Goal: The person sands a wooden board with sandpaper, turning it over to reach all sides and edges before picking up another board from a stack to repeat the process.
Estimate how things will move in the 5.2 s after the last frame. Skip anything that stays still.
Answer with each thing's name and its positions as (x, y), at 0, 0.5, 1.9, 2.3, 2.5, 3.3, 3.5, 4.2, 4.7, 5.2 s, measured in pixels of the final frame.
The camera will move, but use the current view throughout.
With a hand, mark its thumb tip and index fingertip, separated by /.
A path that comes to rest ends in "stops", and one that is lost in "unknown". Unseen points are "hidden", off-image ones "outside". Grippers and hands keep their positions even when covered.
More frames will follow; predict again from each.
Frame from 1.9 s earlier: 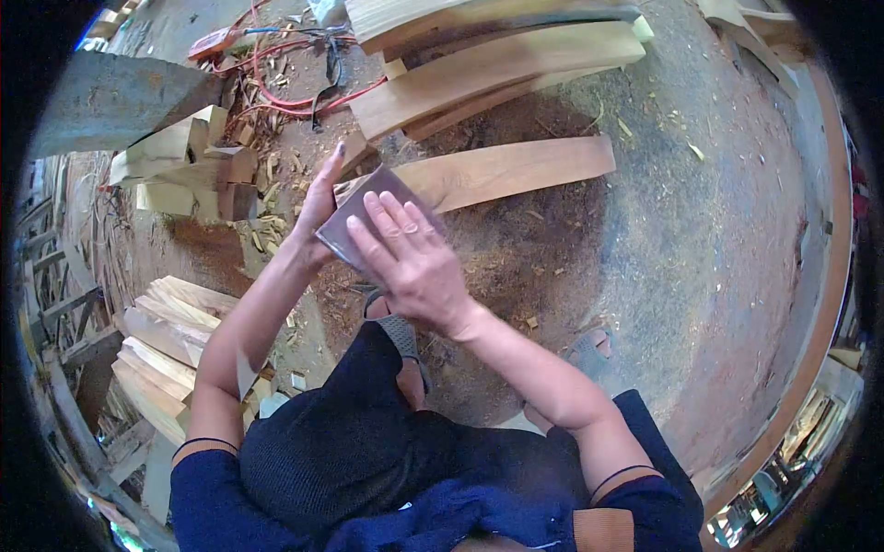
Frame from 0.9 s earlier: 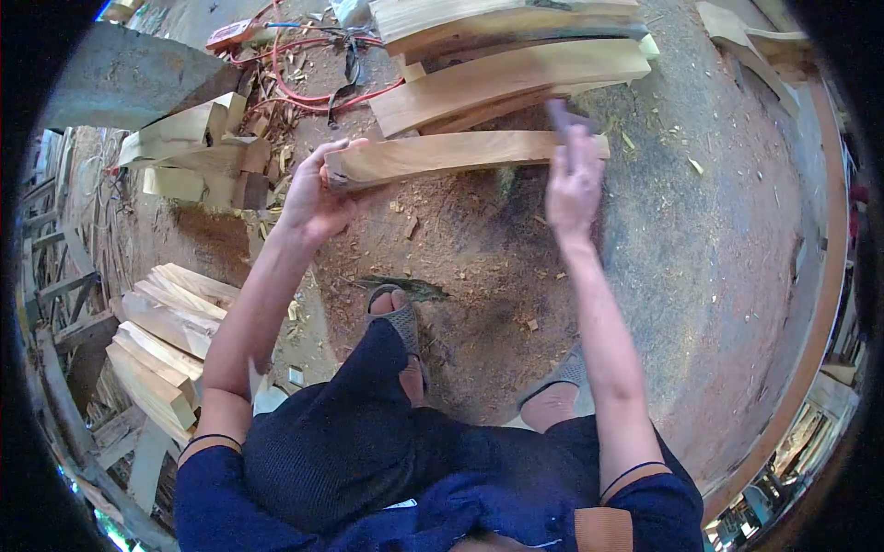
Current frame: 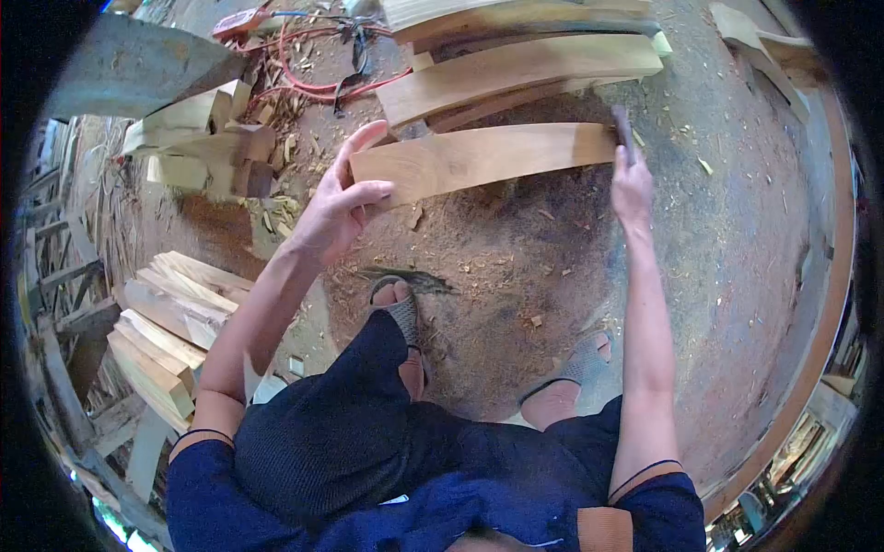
dark purple sandpaper pad: (624, 135) (529, 134) (471, 180) (589, 125) (573, 116) (552, 91) (553, 91) (598, 80) (651, 91) (745, 152)
curved tan wooden board: (483, 155) (486, 156) (493, 137) (526, 54) (527, 57) (515, 52) stops
curved wooden board with an edge knot: (191, 172) (191, 172) (191, 172) (191, 172) (191, 172) (191, 172) (189, 176) (155, 204) (121, 180) (537, 174)
left hand: (387, 186)/(384, 130) (361, 143)/(399, 153) (386, 153)/(391, 144) (412, 64)/(422, 65) (395, 66)/(410, 66) (245, 178)/(251, 175) (245, 184)/(251, 183) (152, 217)/(166, 187) (243, 349)/(230, 286) (402, 250)/(429, 206)
right hand: (616, 146)/(625, 124) (531, 161)/(521, 125) (491, 211)/(485, 161) (588, 155)/(589, 131) (591, 129)/(590, 118) (568, 96)/(578, 89) (572, 95)/(581, 90) (617, 93)/(618, 84) (679, 110)/(678, 94) (740, 157)/(736, 144)

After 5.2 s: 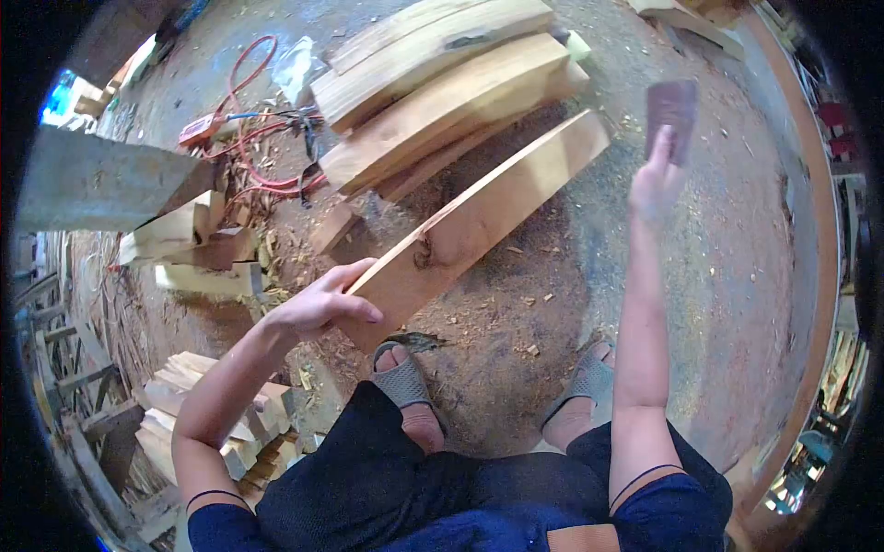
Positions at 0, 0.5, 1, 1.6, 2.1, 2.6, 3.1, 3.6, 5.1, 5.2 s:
dark purple sandpaper pad: (671, 121) (522, 161) (545, 156) (589, 139) (375, 245) (576, 145) (558, 154) (373, 274) (358, 271) (381, 245)
curved wooden board with an edge knot: (477, 221) (450, 214) (442, 205) (440, 200) (457, 186) (449, 208) (435, 196) (445, 203) (455, 197) (454, 196)
left hand: (375, 319)/(394, 274) (327, 226)/(359, 240) (319, 229)/(344, 237) (342, 253)/(340, 230) (359, 266)/(348, 213) (333, 249)/(348, 243) (313, 255)/(303, 218) (301, 238)/(342, 237) (350, 276)/(337, 217) (349, 277)/(338, 225)
right hand: (666, 129)/(662, 118) (521, 178)/(519, 151) (527, 171)/(531, 145) (581, 149)/(579, 120) (398, 258)/(373, 223) (579, 150)/(586, 131) (562, 167)/(563, 145) (394, 292)/(370, 259) (380, 291)/(350, 255) (407, 265)/(378, 233)

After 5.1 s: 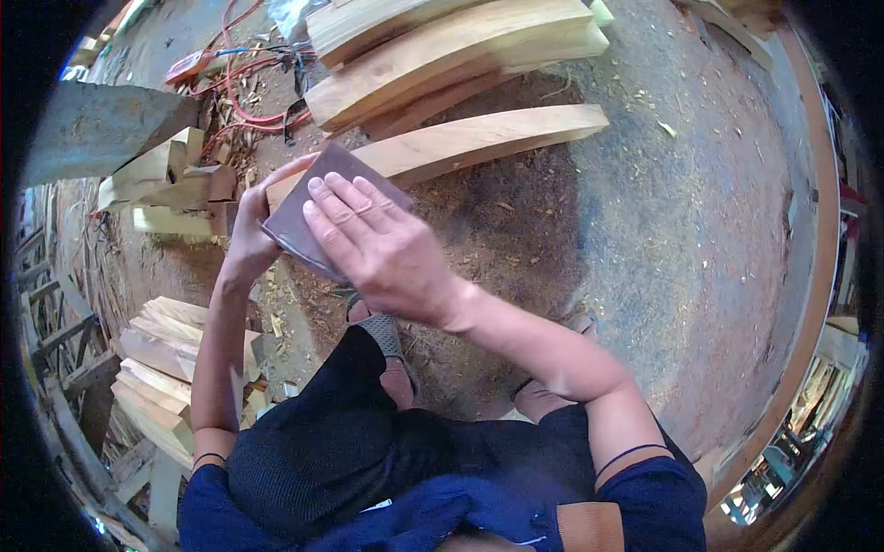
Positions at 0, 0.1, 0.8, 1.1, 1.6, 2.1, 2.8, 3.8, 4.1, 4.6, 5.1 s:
dark purple sandpaper pad: (331, 214) (360, 186) (461, 148) (466, 142) (664, 137) (568, 104) (567, 95) (612, 104) (546, 127) (557, 123) (529, 112)
curved wooden board with an edge knot: (449, 144) (448, 142) (433, 160) (432, 157) (440, 92) (431, 25) stops
curved wooden board with dark knots: (139, 174) (139, 174) (139, 174) (139, 174) (139, 174) (139, 174) (145, 189) (455, 193) (437, 167) (436, 170) (433, 150)
left hand: (324, 218)/(316, 154) (323, 220)/(316, 162) (293, 193)/(320, 190) (300, 194)/(324, 189) (227, 159)/(269, 141) (228, 120)/(246, 107) (148, 158)/(153, 161) (395, 162)/(479, 195) (323, 145)/(392, 164) (330, 176)/(384, 189) (319, 164)/(354, 163)
right hand: (354, 236)/(323, 195) (387, 210)/(357, 172) (482, 178)/(464, 145) (482, 174)/(469, 134) (663, 135)/(661, 125) (570, 108)/(567, 99) (570, 103)/(573, 98) (612, 119)/(618, 96) (525, 138)/(535, 113) (556, 140)/(554, 114) (518, 127)/(515, 98)

